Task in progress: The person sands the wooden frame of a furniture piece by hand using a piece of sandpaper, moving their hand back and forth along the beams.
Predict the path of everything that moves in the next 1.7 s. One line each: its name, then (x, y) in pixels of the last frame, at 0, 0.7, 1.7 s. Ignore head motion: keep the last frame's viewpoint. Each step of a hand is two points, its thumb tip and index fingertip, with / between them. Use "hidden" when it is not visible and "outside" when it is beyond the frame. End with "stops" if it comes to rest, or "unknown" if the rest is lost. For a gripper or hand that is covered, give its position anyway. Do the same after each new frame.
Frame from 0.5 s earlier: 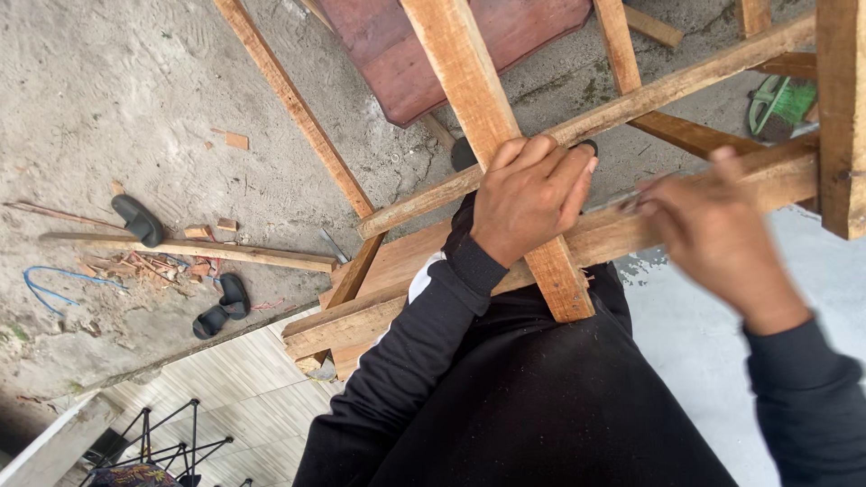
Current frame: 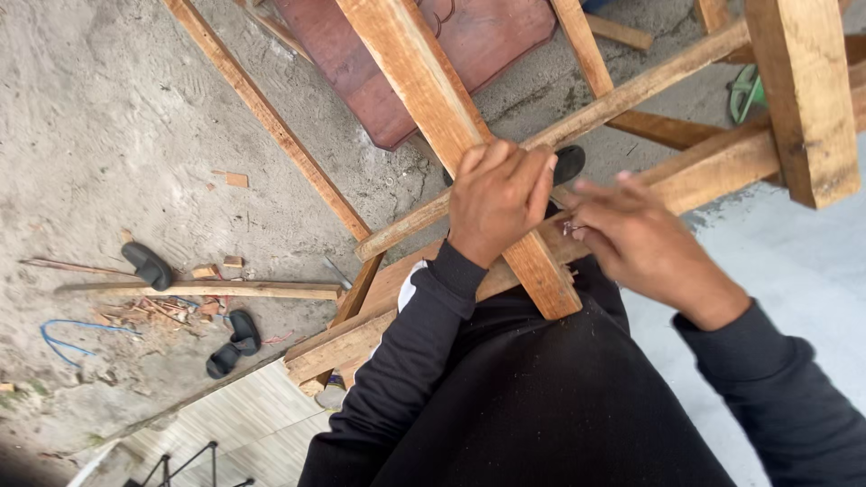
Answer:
small piece of sandpaper: (572, 227) (624, 257) (728, 212)
left hand: (551, 161)/(544, 160) (567, 166)/(560, 163) (593, 189)/(582, 184)
right hand: (579, 237)/(578, 233) (632, 253)/(636, 258) (729, 212)/(728, 218)

